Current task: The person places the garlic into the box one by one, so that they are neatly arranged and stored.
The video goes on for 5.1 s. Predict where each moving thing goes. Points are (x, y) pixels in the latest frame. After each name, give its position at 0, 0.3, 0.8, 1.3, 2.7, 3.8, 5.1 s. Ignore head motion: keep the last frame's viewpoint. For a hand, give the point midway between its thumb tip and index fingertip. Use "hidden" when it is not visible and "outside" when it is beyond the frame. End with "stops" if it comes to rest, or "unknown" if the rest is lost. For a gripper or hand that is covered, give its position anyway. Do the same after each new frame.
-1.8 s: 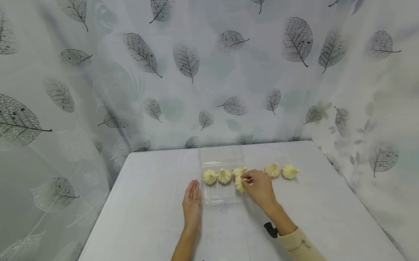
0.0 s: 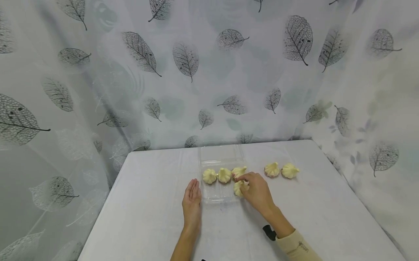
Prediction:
garlic bulb: (289, 171) (289, 171) (289, 171) hidden (289, 171) (291, 169) (281, 166)
right hand: (242, 184) (249, 180) (263, 172) (276, 167) (297, 171) (300, 166) (292, 164)

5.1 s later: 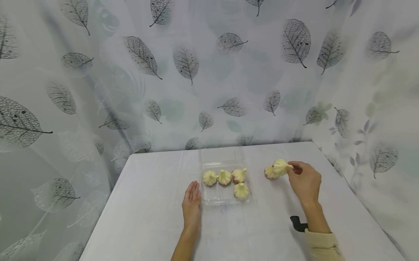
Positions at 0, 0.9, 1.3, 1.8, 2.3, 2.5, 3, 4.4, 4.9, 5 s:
garlic bulb: (281, 167) (267, 170) (265, 168) (257, 171) (248, 172) (244, 173) (240, 174) (227, 183) (226, 188) (225, 189)
right hand: (291, 165) (277, 168) (274, 167) (266, 169) (257, 171) (253, 172) (248, 172) (232, 180) (231, 185) (231, 185)

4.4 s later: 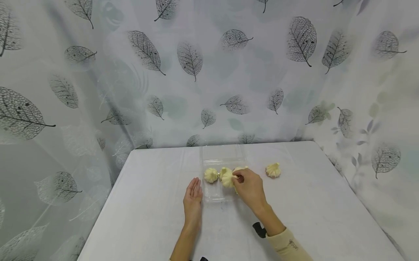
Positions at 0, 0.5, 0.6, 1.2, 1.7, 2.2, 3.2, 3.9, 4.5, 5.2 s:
garlic bulb: (228, 181) (227, 186) (227, 186) (226, 189) stops
right hand: (234, 177) (233, 182) (233, 183) (232, 187) (231, 188) (238, 178) (265, 163) (276, 163) (279, 164) (279, 164)

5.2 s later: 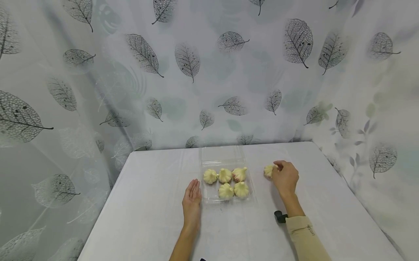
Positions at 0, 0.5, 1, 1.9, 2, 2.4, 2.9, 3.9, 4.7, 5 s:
garlic bulb: (270, 171) (268, 169) (265, 168) (259, 168) (257, 168) (251, 169) (247, 170) (234, 174) (223, 178) (219, 180)
right hand: (277, 165) (276, 163) (273, 162) (266, 161) (265, 161) (258, 164) (253, 166) (239, 169) (228, 173) (223, 175)

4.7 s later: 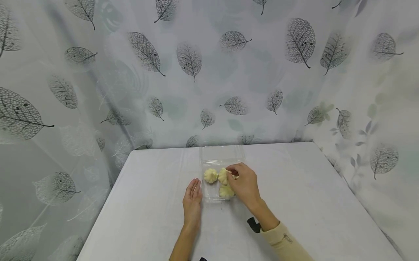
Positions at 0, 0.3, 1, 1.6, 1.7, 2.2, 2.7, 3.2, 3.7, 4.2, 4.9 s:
garlic bulb: (225, 177) (220, 179) (214, 182) (210, 186) (210, 187) (209, 190) stops
left hand: (199, 185) (199, 186) (199, 185) (199, 186) (199, 186) (199, 186) (198, 186) (199, 185) (196, 181) (190, 168) (199, 162)
right hand: (229, 172) (224, 174) (218, 177) (214, 180) (213, 181) (210, 186) (212, 184) (224, 178) (241, 167) (256, 153) (252, 155)

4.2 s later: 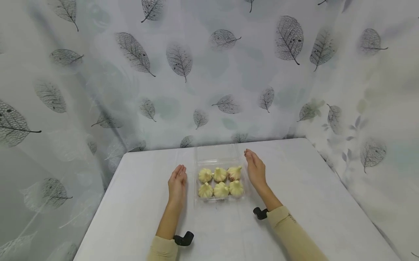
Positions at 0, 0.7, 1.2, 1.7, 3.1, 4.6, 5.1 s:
left hand: (184, 169) (192, 163) (195, 162) (194, 161) (195, 161) (194, 170) (193, 183)
right hand: (249, 152) (246, 154) (242, 156) (243, 157) (243, 159) (247, 165) (250, 174)

